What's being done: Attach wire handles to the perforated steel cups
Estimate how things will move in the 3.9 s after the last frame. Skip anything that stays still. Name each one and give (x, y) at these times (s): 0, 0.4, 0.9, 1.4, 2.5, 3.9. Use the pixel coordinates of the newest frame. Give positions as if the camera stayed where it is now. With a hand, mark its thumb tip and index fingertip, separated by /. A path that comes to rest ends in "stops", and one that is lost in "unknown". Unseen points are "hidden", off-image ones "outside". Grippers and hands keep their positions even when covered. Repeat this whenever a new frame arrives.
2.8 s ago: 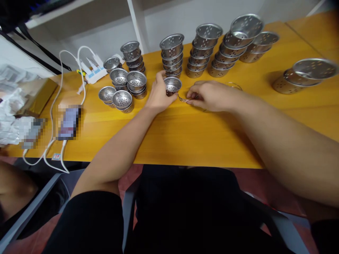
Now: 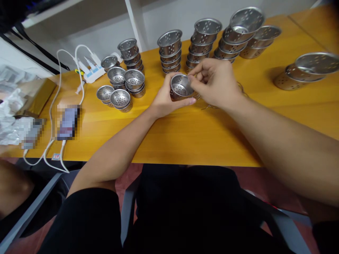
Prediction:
perforated steel cup: (181, 87) (179, 87) (179, 87) (179, 86) (176, 85) (143, 102)
curved wire handle: (190, 79) (186, 83) (186, 85) (185, 83) (180, 83) hidden
left hand: (195, 98)/(183, 74) (190, 94)/(183, 78) (188, 97)/(183, 77) (186, 94)/(182, 72) (185, 93)/(179, 73) (169, 95)/(180, 93)
right hand: (181, 77)/(176, 70) (180, 80)/(180, 82) (185, 89)/(190, 86) (183, 85)/(186, 81) (180, 97)/(178, 92) (180, 97)/(181, 94)

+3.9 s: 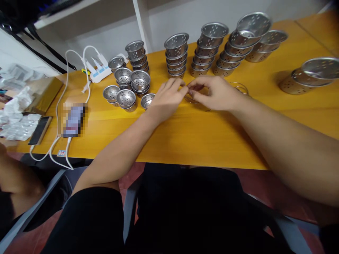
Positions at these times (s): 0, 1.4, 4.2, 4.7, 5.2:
perforated steel cup: (117, 64) (117, 64) (138, 36) (162, 77) (170, 74)
stack of perforated steel cups: (118, 68) (118, 68) (158, 48) (175, 79) (170, 86)
left hand: (174, 96)/(184, 94) (177, 103)/(171, 88) (157, 52)/(147, 32) (177, 81)/(157, 64) (178, 84)/(168, 67)
right hand: (185, 98)/(185, 95) (189, 93)/(184, 95) (185, 93)/(183, 75) (190, 89)/(187, 88) (193, 99)/(192, 99)

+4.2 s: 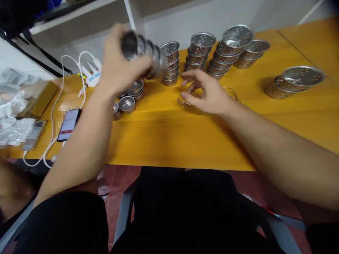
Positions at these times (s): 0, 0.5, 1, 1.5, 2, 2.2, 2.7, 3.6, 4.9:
perforated steel cup: (131, 46) (157, 82) (164, 79) (163, 76) (175, 86) (182, 93) (183, 98) (177, 92) (177, 93)
stack of perforated steel cups: (149, 58) (168, 85) (163, 91) (164, 90) (158, 86) (154, 85) stops
curved wire handle: hidden hidden (183, 100) (191, 96) (195, 84) (192, 78) (196, 82) (185, 84) (183, 92)
left hand: (149, 60)/(139, 42) (171, 86)/(151, 70) (172, 89)/(162, 73) (170, 86)/(159, 63) (186, 99)/(174, 72) (192, 105)/(183, 78) (192, 113)/(185, 89) (186, 104)/(178, 80) (182, 102)/(178, 83)
right hand: (178, 98)/(176, 81) (183, 94)/(181, 93) (187, 103)/(186, 103) (193, 98)/(195, 103) (195, 88)/(191, 89) (199, 78)/(193, 81) (192, 77)/(190, 77) (180, 87)/(182, 88) (178, 101)/(186, 94)

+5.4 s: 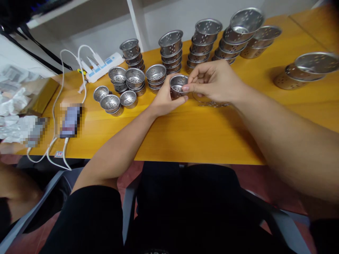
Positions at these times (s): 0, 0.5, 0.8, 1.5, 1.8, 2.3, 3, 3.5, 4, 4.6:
perforated steel cup: (179, 86) (179, 87) (178, 84) (178, 83) (178, 85) (184, 91) (123, 87) (125, 93) stops
left hand: (182, 96)/(179, 75) (183, 96)/(181, 76) (182, 91)/(178, 73) (183, 92)/(176, 68) (184, 92)/(175, 67) (190, 107)/(187, 77) (130, 93)/(121, 80) (135, 102)/(124, 90) (130, 74)/(118, 72) (164, 83)/(159, 83)
right hand: (179, 94)/(188, 87) (180, 95)/(189, 88) (184, 81)/(184, 77) (183, 94)/(179, 90) (186, 83)/(183, 73) (189, 80)/(186, 71) (191, 73)/(190, 74) (197, 73)/(188, 74) (193, 74)/(188, 76) (190, 76)/(186, 78)

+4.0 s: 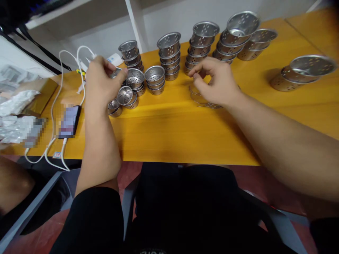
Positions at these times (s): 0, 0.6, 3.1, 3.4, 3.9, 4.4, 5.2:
perforated steel cup: (154, 75) (155, 76) (174, 86) (173, 86) (170, 84) (170, 84) (178, 88)
curved wire handle: hidden hidden (192, 95) (192, 93) (192, 91) (198, 78) (187, 80)
left hand: (128, 76)/(116, 73) (162, 84)/(158, 84) (177, 95)/(172, 73) (178, 99)/(173, 73) (177, 99)/(169, 70) (178, 97)/(168, 72) (188, 103)/(177, 75)
right hand: (191, 76)/(186, 78) (188, 77)/(184, 80) (197, 99)/(201, 102) (196, 96)/(194, 97) (196, 97)/(193, 97) (198, 81)/(192, 80) (179, 79)/(177, 79)

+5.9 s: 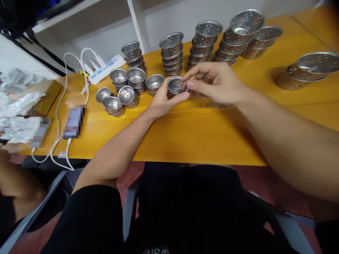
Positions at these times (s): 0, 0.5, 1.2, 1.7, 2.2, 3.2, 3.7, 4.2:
perforated steel cup: (176, 87) (180, 87) (179, 87) (178, 86) (178, 86) (138, 58) (125, 67) (117, 73)
left hand: (185, 97)/(181, 79) (185, 99)/(183, 78) (185, 98)/(183, 78) (184, 96)/(179, 75) (183, 97)/(178, 74) (150, 68)/(130, 46) unknown
right hand: (180, 84)/(183, 86) (179, 88)/(187, 87) (184, 94)/(190, 89) (181, 88)/(187, 83) (182, 100)/(176, 94) (190, 75)/(190, 69) (190, 77)/(189, 73) (188, 78)/(188, 73)

